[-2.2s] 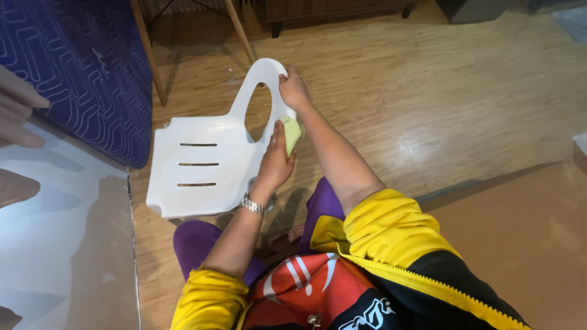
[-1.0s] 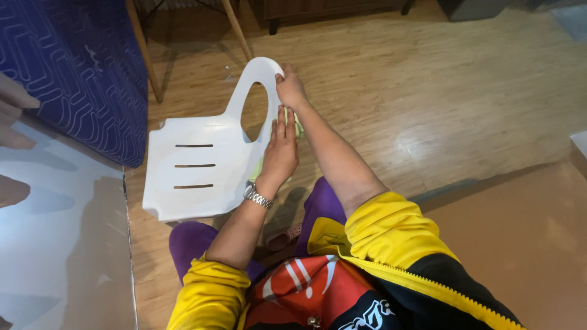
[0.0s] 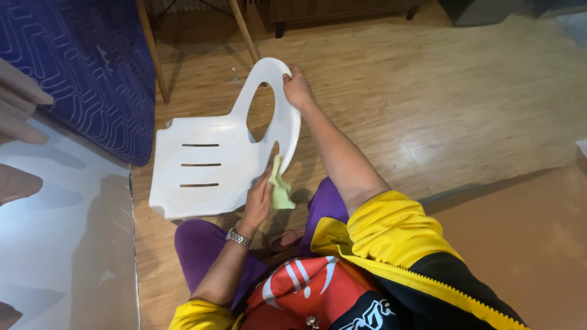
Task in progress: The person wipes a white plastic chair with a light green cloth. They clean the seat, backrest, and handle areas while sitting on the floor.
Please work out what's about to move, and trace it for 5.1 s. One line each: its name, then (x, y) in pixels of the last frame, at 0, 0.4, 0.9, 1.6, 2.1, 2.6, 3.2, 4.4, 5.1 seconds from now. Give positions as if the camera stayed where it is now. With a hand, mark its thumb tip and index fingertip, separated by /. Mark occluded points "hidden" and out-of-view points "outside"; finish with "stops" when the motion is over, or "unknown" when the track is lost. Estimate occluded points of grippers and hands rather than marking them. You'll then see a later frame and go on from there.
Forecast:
light green cloth: (280, 187) (290, 131) (297, 133) (285, 155) (291, 142) (276, 154) (280, 163) (247, 198) (298, 130)
left hand: (272, 182)/(276, 166) (274, 115)/(276, 105) (297, 143)/(286, 115) (286, 163)/(280, 152) (285, 118)/(281, 108) (278, 137)/(274, 130) (277, 135)/(274, 131) (237, 194)/(237, 189) (299, 143)/(299, 114)

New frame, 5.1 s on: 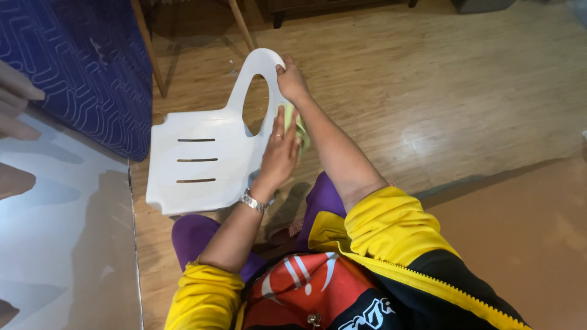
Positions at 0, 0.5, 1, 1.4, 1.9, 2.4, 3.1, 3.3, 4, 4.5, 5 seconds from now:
light green cloth: (295, 125) (280, 111) (282, 152) (258, 176) (269, 164) (285, 133) (273, 123) (284, 143) (257, 182) (241, 193) (255, 179)
left hand: (296, 138)/(296, 109) (276, 92)/(272, 77) (290, 143)/(270, 118) (261, 184)/(258, 174) (275, 173)/(273, 168) (283, 119)/(283, 120) (274, 122)/(275, 118) (289, 141)/(289, 142) (252, 196)/(254, 178) (238, 201)/(239, 192) (259, 191)/(259, 174)

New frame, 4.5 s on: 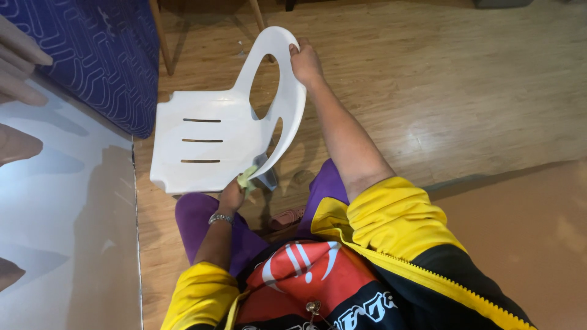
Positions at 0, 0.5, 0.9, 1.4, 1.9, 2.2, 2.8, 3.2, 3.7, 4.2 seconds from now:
light green cloth: (247, 178) (263, 163) (294, 113) (283, 137) (276, 153) (267, 166) (269, 168) (281, 144) (265, 172) (252, 182)
left hand: (244, 185)/(245, 177) (267, 176)/(267, 159) (305, 120)/(301, 94) (285, 127)/(290, 128) (275, 135)/(285, 151) (268, 144)/(279, 159) (269, 144)/(275, 163) (277, 119)/(291, 133) (264, 152)/(272, 167) (248, 170)/(257, 182)

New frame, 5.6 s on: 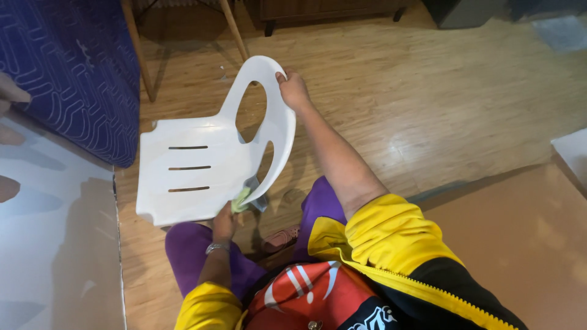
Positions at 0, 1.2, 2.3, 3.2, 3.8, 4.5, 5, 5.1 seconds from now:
light green cloth: (241, 199) (267, 177) (248, 199) (271, 184) (252, 207) (267, 187) (263, 186) (261, 191)
left hand: (240, 213)/(235, 200) (264, 162)/(274, 172) (254, 185)/(263, 192) (267, 172)/(274, 180) (251, 194)/(259, 200) (269, 175)/(278, 182) (261, 176)/(272, 177) (258, 181)/(269, 184)

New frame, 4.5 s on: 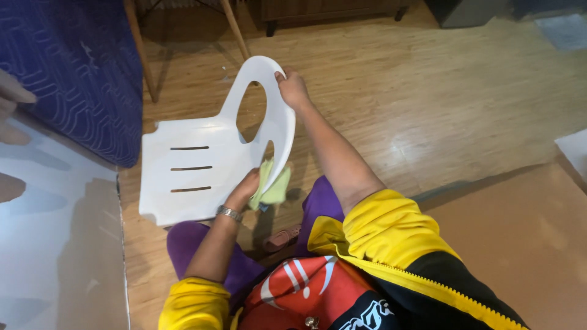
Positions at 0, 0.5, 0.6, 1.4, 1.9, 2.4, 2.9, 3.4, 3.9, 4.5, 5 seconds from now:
light green cloth: (270, 184) (266, 184) (263, 188) (246, 197) (255, 178) (274, 157) (244, 198) (236, 204) (256, 186) (256, 199) (249, 200)
left hand: (272, 172)/(281, 180) (263, 174)/(275, 175) (260, 179)/(272, 182) (238, 194)/(244, 198) (254, 196)/(262, 194) (278, 182)/(276, 176) (244, 211)/(242, 202) (251, 208)/(246, 204) (259, 192)/(254, 187) (258, 182)/(264, 189) (238, 204)/(244, 205)

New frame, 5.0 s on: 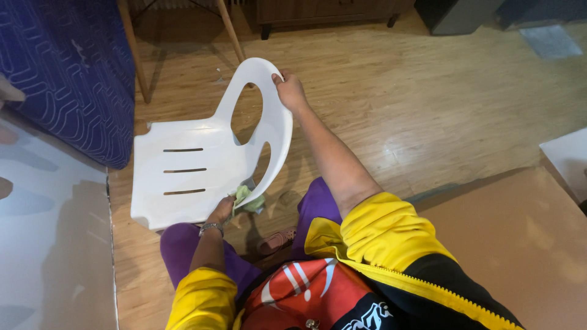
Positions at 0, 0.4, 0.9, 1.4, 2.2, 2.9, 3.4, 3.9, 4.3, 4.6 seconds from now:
light green cloth: (247, 198) (239, 192) (275, 174) (263, 183) (256, 200) (231, 212) (251, 192) (280, 130) (278, 138) (271, 159)
left hand: (236, 202)/(242, 203) (235, 196)/(237, 206) (274, 188)/(269, 171) (256, 195)/(258, 174) (252, 187)/(258, 177) (229, 199)/(236, 201) (244, 190)/(248, 181) (280, 140)/(280, 114) (283, 147)/(275, 116) (275, 175)/(270, 144)

